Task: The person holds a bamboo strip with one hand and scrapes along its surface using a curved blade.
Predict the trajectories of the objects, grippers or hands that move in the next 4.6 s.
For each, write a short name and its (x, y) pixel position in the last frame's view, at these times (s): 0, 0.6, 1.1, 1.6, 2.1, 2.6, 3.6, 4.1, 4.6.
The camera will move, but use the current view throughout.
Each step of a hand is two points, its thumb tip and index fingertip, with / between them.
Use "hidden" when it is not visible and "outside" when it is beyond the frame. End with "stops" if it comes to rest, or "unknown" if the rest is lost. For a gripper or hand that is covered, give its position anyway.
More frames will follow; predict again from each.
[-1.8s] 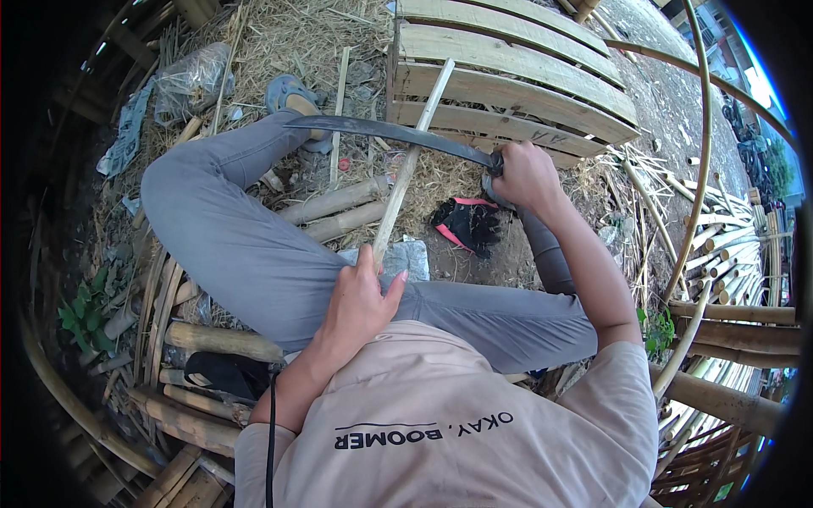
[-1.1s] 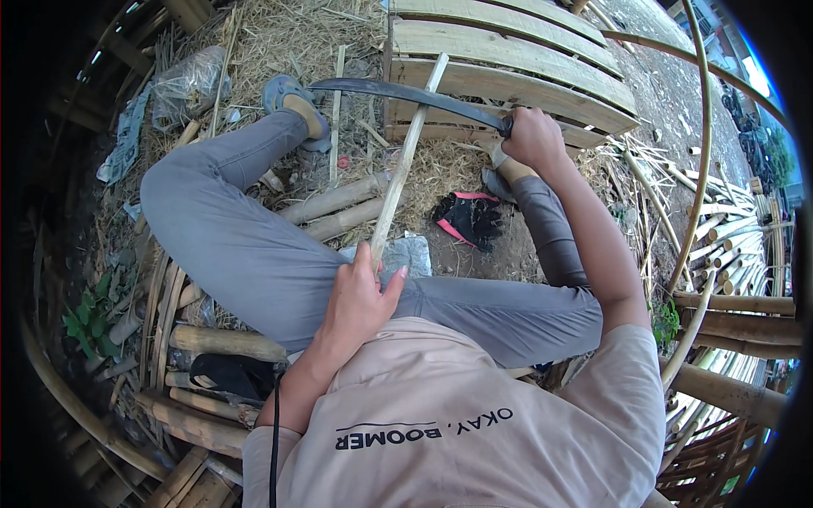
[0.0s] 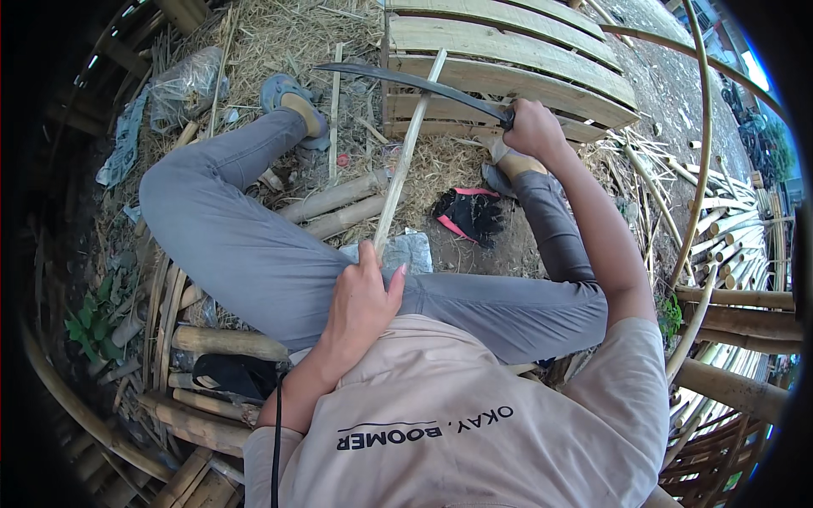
long pale bamboo strip: (399, 180) (402, 180) (397, 181) (398, 185) (398, 184) (415, 188) (423, 181) stops
curved dark machete: (429, 86) (441, 74) (416, 103) (434, 89) (407, 113) (442, 101) (473, 83) (456, 100) (470, 88)
left hand: (401, 268)/(375, 260) (402, 269)/(377, 263) (400, 268)/(375, 265) (401, 270)/(377, 260) (402, 268)/(377, 262) (389, 263)/(381, 270) (389, 263)/(381, 273) stops
right hand: (514, 133)/(515, 122) (516, 127)/(520, 120) (502, 134)/(502, 121) (513, 128)/(512, 115) (502, 137)/(501, 124) (522, 143)/(524, 132) (556, 139)/(557, 127) stops

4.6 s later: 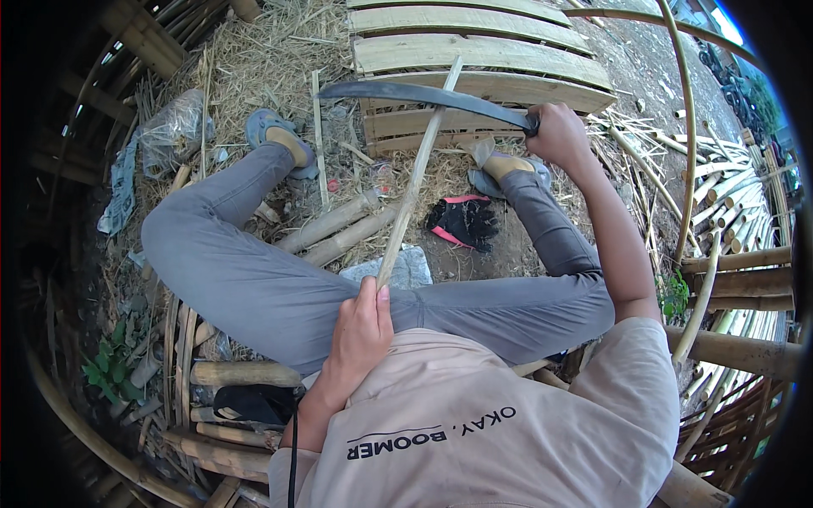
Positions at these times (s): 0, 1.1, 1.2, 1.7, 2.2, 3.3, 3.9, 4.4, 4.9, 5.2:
long pale bamboo strip: (409, 199) (406, 201) (402, 202) (385, 198) (389, 218) (378, 215) (368, 222) (377, 218) (376, 242) (376, 228)
curved dark machete: (442, 98) (428, 122) (432, 105) (504, 59) (393, 171) (387, 174) (389, 177) (379, 168) (379, 191) (382, 175)
left hand: (387, 289)/(380, 296) (383, 283)/(380, 296) (381, 285)/(379, 300) (369, 277)/(376, 295) (361, 267)/(369, 298) (363, 258)/(368, 288) (354, 258)/(362, 287) (362, 260)/(366, 285) (365, 271)/(364, 299) (370, 269)/(367, 297)
right hand: (538, 134)/(533, 118) (517, 146)/(516, 131) (523, 133)/(524, 120) (524, 132)/(539, 145) (461, 202)/(479, 196) (453, 212)/(470, 204) (460, 207)/(478, 200) (452, 195)/(462, 190) (460, 198)/(467, 190) (457, 202)/(462, 193)

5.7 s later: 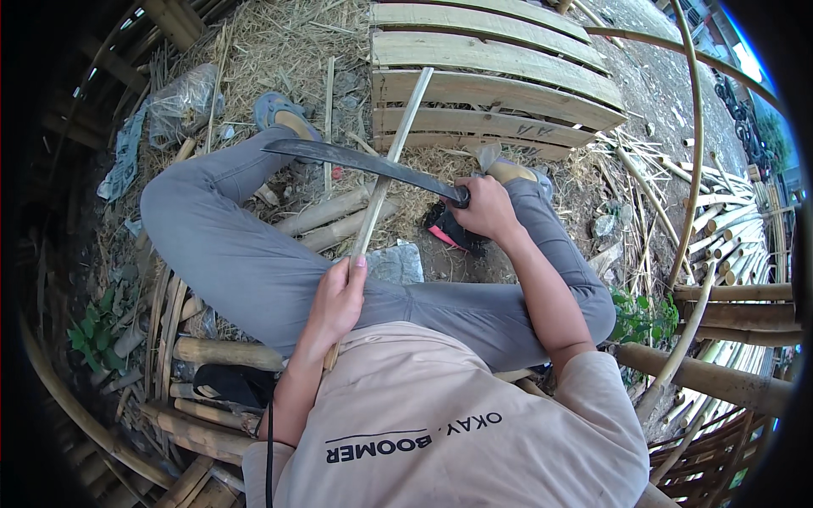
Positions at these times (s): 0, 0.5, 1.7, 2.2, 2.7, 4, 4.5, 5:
curved dark machete: (379, 166) (379, 164) (414, 121) (398, 119) (408, 103) (384, 143) (396, 125) (388, 126)
left hand: (361, 258)/(359, 286) (365, 259)/(358, 281) (365, 257)/(356, 285) (364, 261)/(355, 284) (370, 263)/(360, 285) (380, 275)/(355, 284) stops
right hand: (449, 202)/(456, 194) (463, 198)/(462, 183) (484, 169)/(489, 160) (474, 159)/(481, 151) (475, 159)/(481, 151) (457, 178)/(461, 165) (468, 172)/(470, 162) (467, 170)/(472, 160)

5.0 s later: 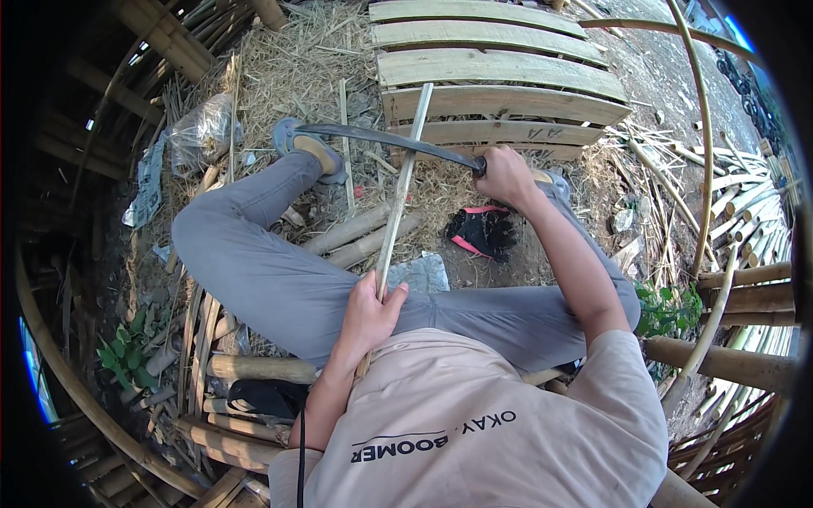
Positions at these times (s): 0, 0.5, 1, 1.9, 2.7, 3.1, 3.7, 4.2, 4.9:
curved dark machete: (404, 142) (405, 146) (398, 146) (402, 142) (413, 115) (409, 117) (432, 88) (404, 181) (412, 168)
right hand: (484, 178)/(488, 168) (487, 179)/(490, 172) (486, 170)/(492, 162) (485, 168)/(487, 161) (491, 154)/(495, 148) (488, 153)/(493, 147) (494, 141)/(498, 140) (486, 199)/(484, 190) (486, 203)/(487, 191)

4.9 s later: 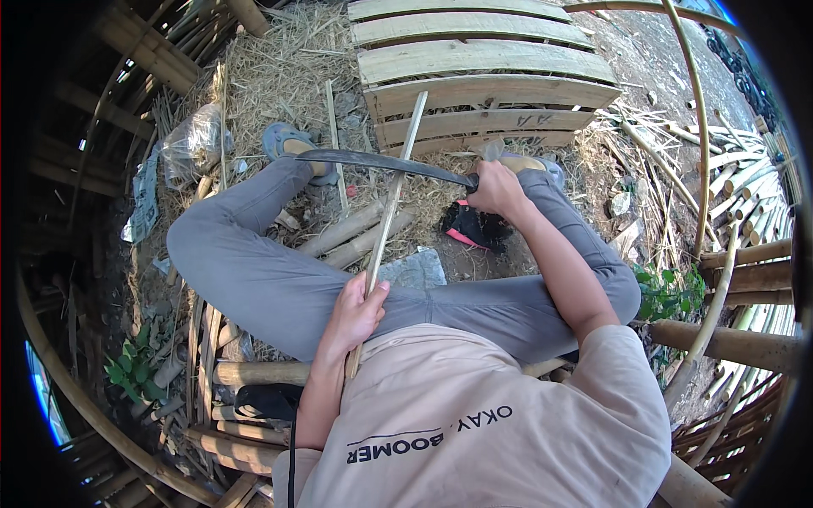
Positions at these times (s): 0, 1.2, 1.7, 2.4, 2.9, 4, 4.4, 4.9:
long pale bamboo strip: (384, 229) (388, 217) (417, 227) (402, 220) (389, 218) stops
curved dark machete: (399, 165) (381, 199) (449, 119) (497, 73) (399, 158) (393, 167) (385, 170) (385, 173)
left hand: (387, 283)/(377, 293) (385, 300)/(381, 310) (400, 316)/(393, 319) (392, 303)/(387, 311) (377, 270)/(389, 278) (388, 266)/(381, 276) (389, 263)/(381, 268) (389, 261)/(383, 270)
right hand: (476, 195)/(476, 182) (476, 208)/(471, 189) (521, 163)/(527, 153) (522, 150)/(532, 157) (469, 188)/(479, 183) (466, 192)/(475, 187) (463, 191)/(469, 183) (471, 187)/(472, 171)

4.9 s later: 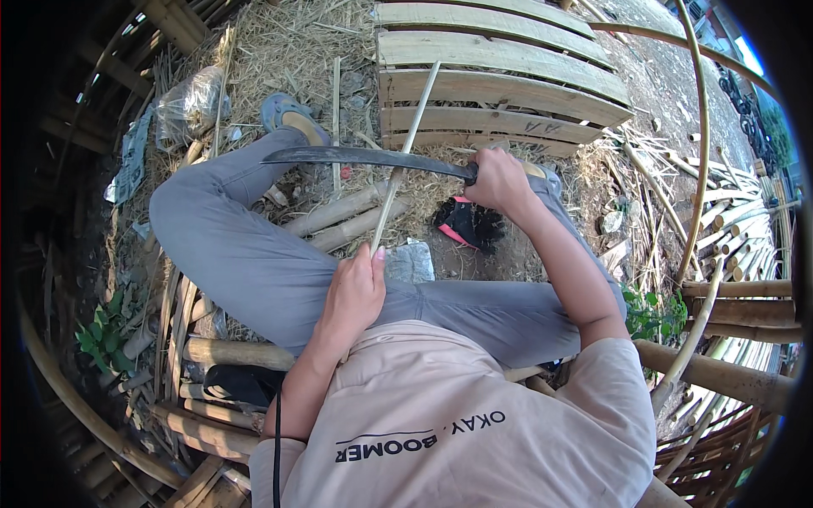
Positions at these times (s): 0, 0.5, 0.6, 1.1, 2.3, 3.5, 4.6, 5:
curved dark machete: (386, 159) (417, 129) (417, 130) (412, 134) (392, 136) (415, 94) (406, 122) (439, 53)
left hand: (383, 250)/(374, 258) (384, 254)/(373, 260) (384, 254)/(374, 260) (385, 255)/(374, 262) (385, 256)/(374, 264) (386, 257)/(376, 266) (385, 264)/(377, 264) (378, 269)/(371, 266)
right hand: (473, 185)/(475, 168) (498, 167)/(504, 157) (498, 164)/(503, 154) (497, 169)/(498, 161) (482, 161)/(487, 148) (495, 133)/(500, 122) (510, 145)/(506, 126) (533, 114)/(536, 109)

